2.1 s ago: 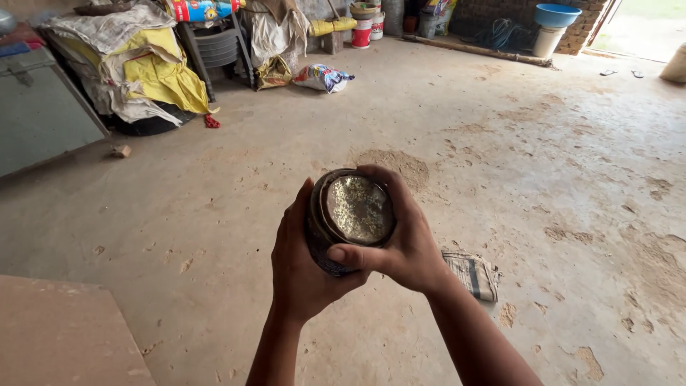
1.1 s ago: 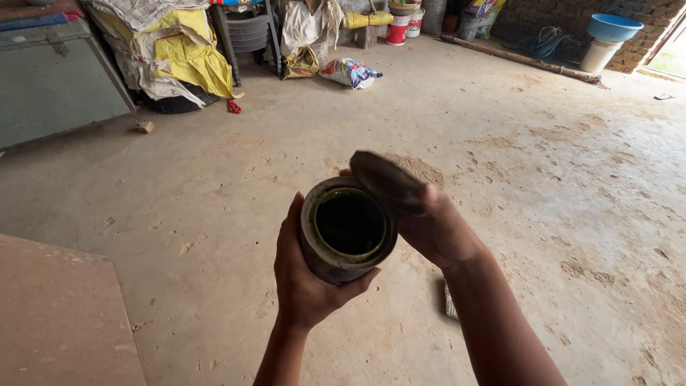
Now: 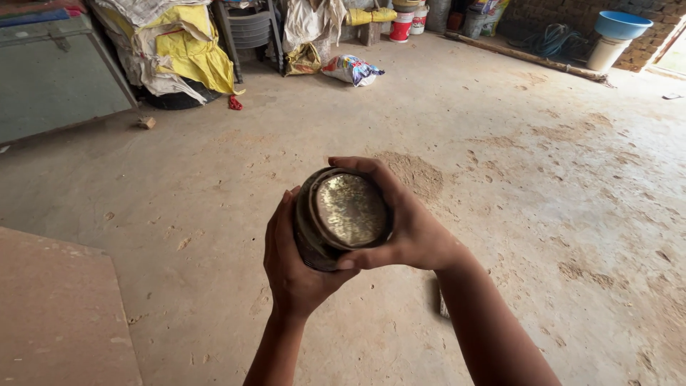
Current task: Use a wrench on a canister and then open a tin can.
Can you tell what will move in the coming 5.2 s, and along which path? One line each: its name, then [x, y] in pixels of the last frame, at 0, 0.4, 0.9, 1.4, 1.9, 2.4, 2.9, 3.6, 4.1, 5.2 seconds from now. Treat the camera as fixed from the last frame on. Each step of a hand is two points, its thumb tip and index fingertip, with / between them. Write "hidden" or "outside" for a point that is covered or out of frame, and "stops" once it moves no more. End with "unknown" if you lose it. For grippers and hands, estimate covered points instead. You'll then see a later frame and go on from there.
olive-green tin can: [334, 223] [359, 220] [383, 214] [400, 217] [391, 212] [382, 166] [399, 162] [401, 155] [417, 163] [536, 223]
round tarnished metal lid: [350, 210] [371, 206] [389, 200] [409, 206] [393, 203] [384, 164] [403, 160] [404, 153] [418, 163] [538, 222]
left hand: [367, 249]/[288, 196] [387, 252]/[309, 190] [411, 248]/[340, 182] [429, 255]/[367, 172] [382, 206]/[376, 184] [367, 160]/[374, 141] [382, 142]/[395, 133] [385, 141]/[390, 126] [400, 143]/[414, 126] [519, 190]/[516, 185]
right hand: [345, 269]/[337, 161] [366, 273]/[364, 159] [413, 193]/[387, 197] [433, 198]/[402, 200] [414, 200]/[399, 179] [405, 150]/[384, 158] [424, 158]/[407, 160] [419, 149]/[414, 141] [441, 146]/[443, 139] [575, 224]/[566, 218]

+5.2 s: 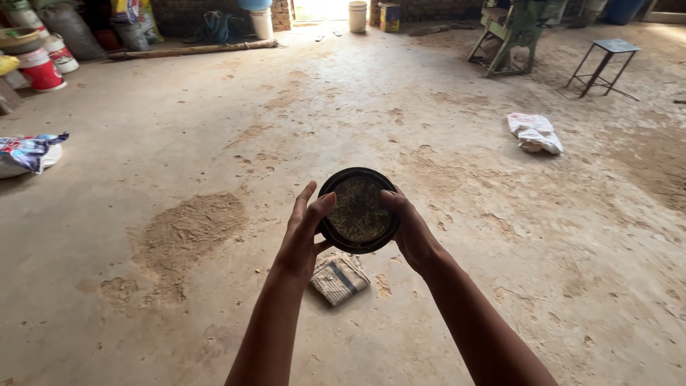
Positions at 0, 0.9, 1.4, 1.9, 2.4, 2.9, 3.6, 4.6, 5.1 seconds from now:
olive-green tin can: [359, 211] [484, 213] [497, 181] [508, 159] [503, 155] [566, 136] outside outside outside
round tarnished metal lid: [359, 209] [484, 211] [499, 177] [512, 152] [509, 146] [572, 129] outside outside outside
left hand: [328, 201]/[311, 185] [467, 190]/[447, 181] [480, 151]/[467, 159] [496, 125]/[488, 143] [496, 118]/[493, 140] [561, 100]/[551, 122] outside/[663, 140] outside outside
right hand: [386, 192]/[369, 186] [531, 188]/[488, 183] [543, 157]/[502, 168] [554, 138]/[526, 150] [545, 135]/[519, 149] [616, 114]/[580, 128] outside outside outside

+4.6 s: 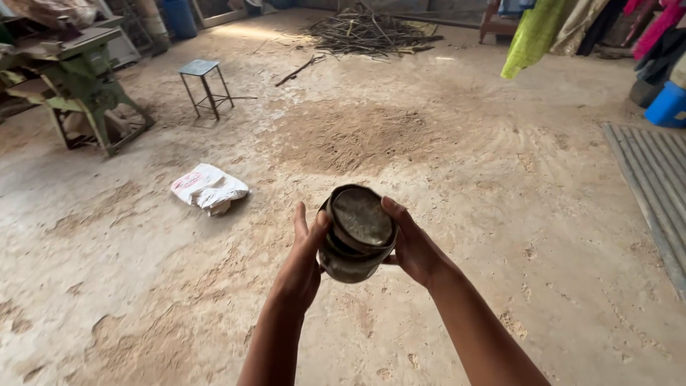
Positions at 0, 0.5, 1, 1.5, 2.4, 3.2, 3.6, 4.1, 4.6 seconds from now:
olive-green tin can: [352, 244] [373, 202] [438, 159] [474, 154] [478, 140] [359, 101] [343, 93] [336, 72] [345, 59]
round tarnished metal lid: [361, 218] [378, 186] [443, 148] [478, 144] [480, 125] [354, 85] [339, 79] [331, 58] [340, 45]
left hand: [320, 219]/[296, 210] [349, 178]/[336, 174] [425, 136]/[402, 144] [466, 133]/[434, 141] [461, 114]/[453, 129] [337, 75]/[338, 93] [319, 69]/[324, 89] [316, 47]/[317, 69] [329, 36]/[322, 67]
right hand: [390, 200]/[363, 209] [402, 171]/[383, 180] [473, 127]/[445, 141] [511, 123]/[476, 136] [509, 102]/[474, 119] [379, 75]/[367, 89] [361, 69]/[352, 83] [351, 52]/[339, 68] [360, 35]/[346, 56]

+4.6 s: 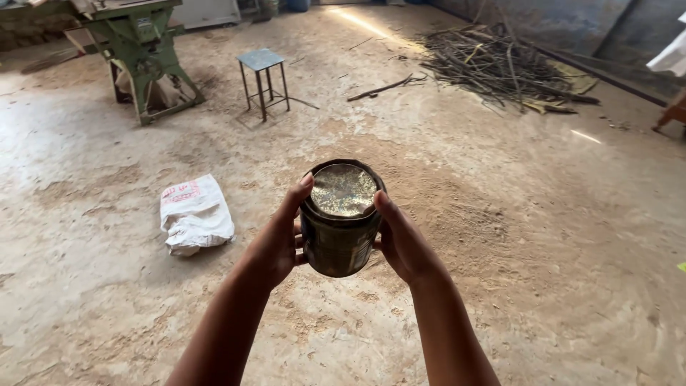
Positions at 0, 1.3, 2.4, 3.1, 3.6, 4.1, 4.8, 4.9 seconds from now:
olive-green tin can: [340, 223] [334, 127] [367, 65] [340, 33] [357, 25] [390, 12] [425, 7] [430, 6]
round tarnished metal lid: [343, 191] [337, 108] [367, 52] [340, 22] [360, 15] [390, 4] outside outside
left hand: [303, 187]/[304, 205] [309, 91]/[318, 118] [349, 38]/[354, 63] [324, 9]/[331, 31] [345, 2]/[352, 26] outside/[383, 16] outside/[419, 7] outside/[423, 5]
right hand: [385, 196]/[359, 200] [359, 105]/[355, 118] [388, 43]/[380, 61] [355, 14]/[349, 30] [370, 4]/[370, 26] outside/[396, 12] outside/[431, 6] outside/[437, 6]

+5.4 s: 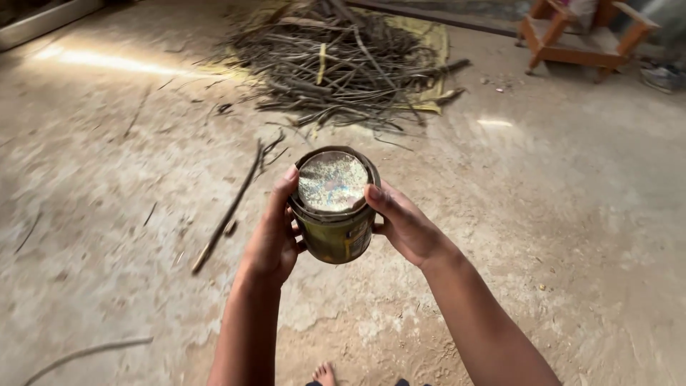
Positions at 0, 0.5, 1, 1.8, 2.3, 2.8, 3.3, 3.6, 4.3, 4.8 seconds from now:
olive-green tin can: [336, 210] [390, 163] [457, 110] [499, 40] [542, 20] [608, 20] outside outside outside outside
round tarnished metal lid: [332, 182] [392, 139] [457, 91] [505, 23] [553, 6] [622, 6] outside outside outside outside
left hand: [288, 177]/[312, 181] [361, 126]/[371, 144] [432, 80]/[441, 105] [485, 5]/[483, 33] outside/[535, 23] outside/[599, 21] outside outside outside outside
right hand: [376, 195]/[352, 178] [430, 139]/[408, 141] [498, 80]/[468, 97] [538, 13]/[514, 36] outside/[564, 19] outside/[631, 21] outside outside outside outside

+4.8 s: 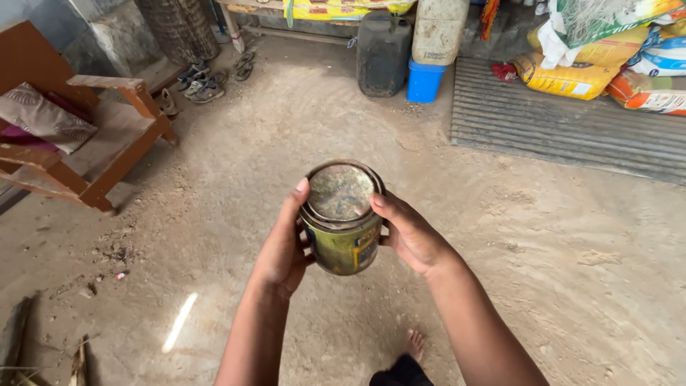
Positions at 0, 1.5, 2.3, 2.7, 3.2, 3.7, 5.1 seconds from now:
olive-green tin can: [342, 222] [420, 52] [427, 24] outside outside outside outside
round tarnished metal lid: [341, 193] [421, 38] [430, 15] outside outside outside outside
left hand: [296, 188]/[318, 196] [398, 25]/[397, 45] outside/[413, 17] outside outside outside outside
right hand: [380, 199]/[358, 188] [450, 29]/[430, 42] outside/[440, 17] outside outside outside outside

